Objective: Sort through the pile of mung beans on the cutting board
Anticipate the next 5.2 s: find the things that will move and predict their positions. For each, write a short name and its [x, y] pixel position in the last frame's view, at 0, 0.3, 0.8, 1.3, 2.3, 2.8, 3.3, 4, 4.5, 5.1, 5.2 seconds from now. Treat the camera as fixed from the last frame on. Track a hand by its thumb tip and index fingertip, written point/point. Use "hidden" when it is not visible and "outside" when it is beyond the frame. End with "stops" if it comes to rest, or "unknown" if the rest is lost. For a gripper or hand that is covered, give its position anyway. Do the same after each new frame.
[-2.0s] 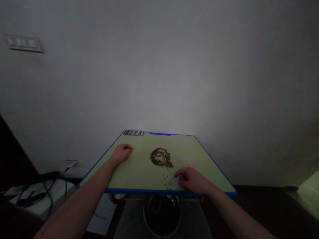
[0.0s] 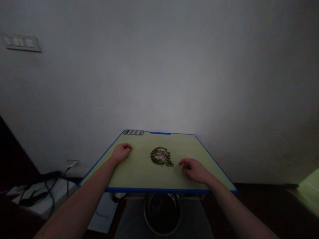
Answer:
clear plastic scraper: [178, 169] [179, 160] [176, 167] [171, 176] [175, 181] [175, 176] [173, 181] [171, 177] [185, 167] [183, 164] [186, 164]
right hand: [185, 170]/[179, 165] [186, 161]/[181, 157] [185, 168]/[178, 163] [179, 175]/[172, 171] [183, 181]/[175, 177] [183, 176]/[176, 172] [181, 180]/[173, 176] [179, 178]/[173, 172] [189, 166]/[184, 160] [188, 165]/[184, 160] [192, 164]/[188, 159]

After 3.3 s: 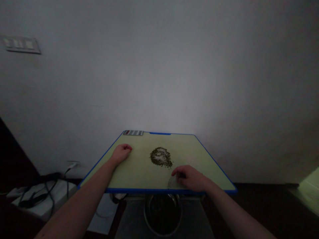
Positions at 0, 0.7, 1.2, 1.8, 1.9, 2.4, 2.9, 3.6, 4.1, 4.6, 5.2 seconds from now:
clear plastic scraper: [172, 181] [170, 178] [184, 167] [183, 165] [185, 164] [186, 161] [177, 166] [178, 165] [179, 165] [185, 163] [178, 164]
right hand: [181, 181]/[173, 177] [178, 178]/[172, 172] [188, 166]/[184, 160] [188, 166]/[184, 161] [191, 164]/[187, 159] [190, 162]/[187, 157] [183, 166]/[179, 161] [183, 166]/[180, 160] [184, 166]/[180, 161] [190, 164]/[187, 158] [184, 165]/[181, 159]

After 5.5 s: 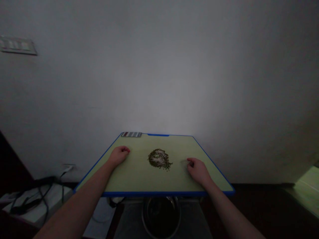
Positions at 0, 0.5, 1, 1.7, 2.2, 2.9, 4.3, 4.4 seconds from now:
clear plastic scraper: [185, 164] [188, 160] [180, 157] [176, 164] [175, 162] [177, 163] [178, 165] [176, 167]
right hand: [189, 165]/[187, 159] [192, 161]/[190, 156] [185, 158]/[182, 153] [182, 163]/[177, 159] [181, 162]/[176, 158] [182, 163]/[178, 159] [184, 165]/[179, 161] [183, 166]/[178, 162]

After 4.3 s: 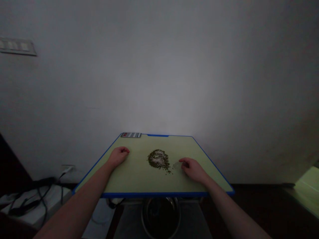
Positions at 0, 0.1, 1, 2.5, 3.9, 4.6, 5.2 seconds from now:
clear plastic scraper: [177, 166] [176, 168] [176, 164] [182, 164] [180, 163] [184, 159] [174, 161]
right hand: [184, 166]/[179, 162] [183, 167]/[178, 163] [183, 165]/[177, 161] [187, 165]/[182, 160] [185, 163]/[182, 158] [188, 160]/[185, 155] [179, 161]/[175, 157]

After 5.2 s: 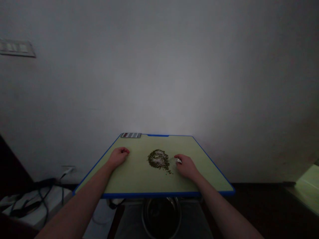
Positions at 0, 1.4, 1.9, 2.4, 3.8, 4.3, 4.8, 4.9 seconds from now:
clear plastic scraper: [174, 161] [177, 165] [174, 162] [173, 168] [179, 162] [180, 159] [173, 160] [174, 163]
right hand: [179, 161]/[175, 157] [182, 164]/[178, 159] [180, 161]/[175, 158] [181, 167]/[175, 163] [184, 162]/[181, 157] [186, 159]/[182, 155] [179, 160]/[174, 157] [179, 162]/[175, 158]

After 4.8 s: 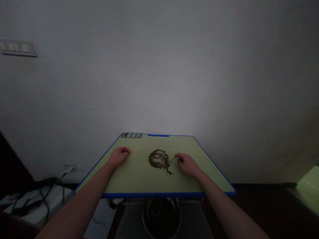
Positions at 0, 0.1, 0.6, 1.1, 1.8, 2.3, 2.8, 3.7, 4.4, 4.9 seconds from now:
clear plastic scraper: [173, 161] [174, 163] [174, 165] [173, 165] [174, 163] [173, 163] [172, 165] [175, 172] [177, 170] [184, 164]
right hand: [179, 160]/[175, 157] [180, 162]/[175, 158] [180, 164]/[175, 160] [180, 165]/[174, 161] [180, 163]/[176, 159] [180, 163]/[175, 159] [178, 165]/[172, 161] [183, 172]/[176, 168] [184, 170]/[179, 166] [189, 165]/[185, 160]

